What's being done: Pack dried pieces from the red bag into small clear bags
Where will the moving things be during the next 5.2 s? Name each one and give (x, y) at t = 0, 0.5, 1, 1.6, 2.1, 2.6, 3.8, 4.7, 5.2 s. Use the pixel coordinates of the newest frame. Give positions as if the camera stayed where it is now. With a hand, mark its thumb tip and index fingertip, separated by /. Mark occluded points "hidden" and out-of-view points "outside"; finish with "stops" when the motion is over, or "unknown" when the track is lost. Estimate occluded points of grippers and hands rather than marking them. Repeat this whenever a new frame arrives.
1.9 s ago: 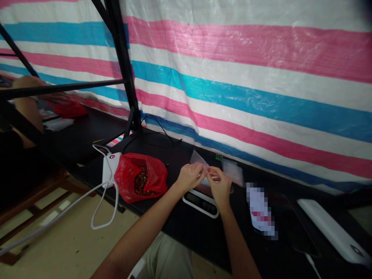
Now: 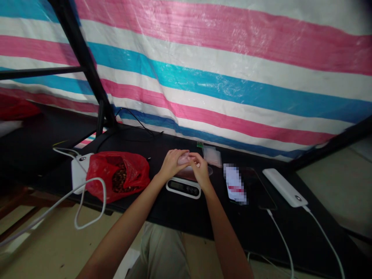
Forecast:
small clear zip bag: (184, 160) (195, 167) (187, 167) (187, 167) (187, 167) (187, 167) (187, 167) (192, 168) (195, 165)
small clear plastic scoop cup: (210, 170) (210, 170) (210, 170) (208, 172) (138, 183) (128, 172) (127, 172) (216, 173) (208, 164)
left hand: (190, 163)/(189, 152) (200, 174)/(202, 160) (148, 175)/(152, 164) (103, 185)/(106, 174) (84, 201)/(91, 179) (95, 192)/(97, 188) (97, 182)/(86, 168) (193, 177)/(197, 159) (201, 173)/(202, 155)

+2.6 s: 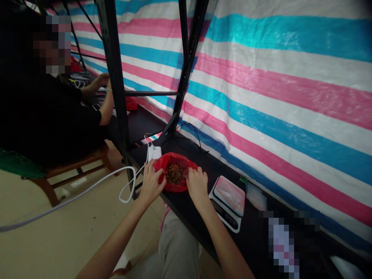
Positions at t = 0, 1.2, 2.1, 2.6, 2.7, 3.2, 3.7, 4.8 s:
small clear zip bag: (230, 195) (230, 195) (237, 198) (244, 196) (245, 195) (241, 193) hidden (231, 192)
small clear plastic scoop cup: (185, 173) (183, 172) (266, 216) (262, 202) (259, 199) (251, 193) (207, 179) (182, 171)
left hand: (165, 176)/(166, 174) (170, 170)/(166, 157) (236, 207)/(244, 191) (250, 207)/(253, 190) (251, 207)/(254, 192) (250, 204)/(252, 193) (219, 208)/(224, 198) (171, 170)/(174, 167)
right hand: (190, 175)/(189, 171) (181, 176)/(182, 168) (263, 219)/(265, 208) (259, 207)/(258, 194) (260, 203)/(256, 191) (261, 198)/(249, 188) (209, 184)/(206, 173) (183, 174)/(179, 167)

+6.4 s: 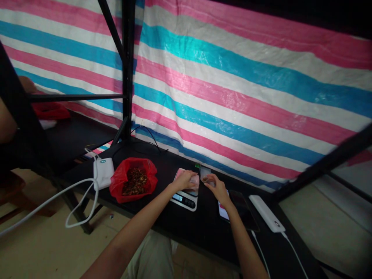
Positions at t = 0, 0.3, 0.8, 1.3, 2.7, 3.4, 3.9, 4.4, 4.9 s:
small clear zip bag: (194, 181) (194, 177) (191, 178) (187, 182) (183, 181) (183, 181) (195, 181) (195, 178) (191, 177)
small clear plastic scoop cup: (208, 180) (204, 175) (199, 175) (184, 172) (141, 187) (191, 175) (211, 182) (206, 174) (201, 173)
left hand: (198, 187)/(198, 174) (199, 183)/(201, 175) (198, 181)/(199, 176) (192, 184)/(193, 173) (123, 189)/(126, 186) (182, 196)/(185, 185) (200, 187)/(201, 175) (202, 181)/(203, 173) (202, 180)/(203, 172)
right hand: (205, 183)/(207, 177) (204, 179)/(203, 171) (204, 174)/(198, 172) (185, 175)/(181, 165) (139, 193)/(137, 184) (190, 179)/(192, 169) (210, 185)/(213, 177) (209, 177)/(204, 171) (208, 173)/(199, 167)

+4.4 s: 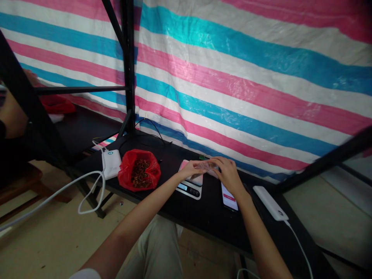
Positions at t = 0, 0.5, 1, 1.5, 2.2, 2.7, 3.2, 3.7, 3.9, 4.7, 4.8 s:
small clear zip bag: (199, 169) (196, 168) (184, 169) (163, 172) (163, 172) (163, 172) (163, 172) (189, 170) (190, 170) (194, 167) (194, 167)
small clear plastic scoop cup: (210, 165) (205, 163) (182, 171) (140, 168) (142, 172) (144, 175) (160, 162) (208, 172) (211, 176) (204, 161) (203, 161)
left hand: (206, 172)/(208, 164) (207, 170)/(207, 163) (192, 182)/(193, 165) (122, 188)/(125, 194) (130, 177)/(132, 176) (131, 173)/(134, 168) (134, 191)/(131, 182) (192, 177)/(193, 163) (194, 176)/(196, 161) (202, 168)/(202, 160) (202, 169)/(203, 161)
right hand: (214, 167)/(208, 162) (213, 164)/(204, 158) (187, 173)/(182, 164) (144, 171)/(137, 165) (150, 174)/(143, 170) (146, 177)/(141, 170) (164, 164)/(165, 156) (211, 174)/(213, 166) (213, 176)/(214, 168) (206, 163)/(201, 158) (206, 163)/(199, 159)

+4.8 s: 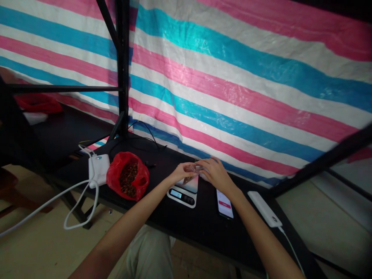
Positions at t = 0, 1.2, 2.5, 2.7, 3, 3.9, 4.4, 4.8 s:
small clear zip bag: (189, 174) (184, 177) (184, 177) (184, 177) (184, 177) (178, 170) (178, 165) (175, 169)
small clear plastic scoop cup: (199, 167) (203, 188) stops
left hand: (198, 175)/(198, 166) (169, 180)/(172, 180) (170, 182)/(172, 183) (169, 181)/(171, 182) (168, 181)/(170, 182) (174, 168)/(177, 167) (174, 170)/(175, 166) (173, 171)/(174, 166)
right hand: (202, 169)/(195, 165) (203, 191)/(205, 187) (210, 194)/(214, 186) (210, 191)/(213, 187) (200, 180)/(200, 180) (185, 168)/(182, 168) (186, 163)/(185, 160) (181, 166)/(180, 167)

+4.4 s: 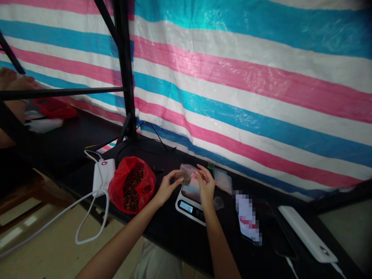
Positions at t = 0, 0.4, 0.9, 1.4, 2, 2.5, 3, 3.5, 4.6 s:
small clear zip bag: (187, 174) (184, 179) (179, 184) (177, 186) (177, 187) (177, 188) (178, 190) (179, 193) (180, 196)
left hand: (183, 178)/(184, 173) (182, 180)/(183, 174) (177, 175)/(178, 178) (174, 173)/(175, 176) (174, 174)/(174, 176) (176, 175)/(176, 176) (177, 177)/(179, 178) (181, 182)/(182, 183) (180, 182)/(181, 185)
right hand: (197, 171)/(196, 167) (191, 175)/(189, 176) (188, 177)/(186, 179) (186, 178)/(183, 179) (186, 178)/(185, 182) (185, 179)/(185, 182) (185, 181)/(184, 182) (184, 182)/(182, 183) (183, 184)/(182, 188)

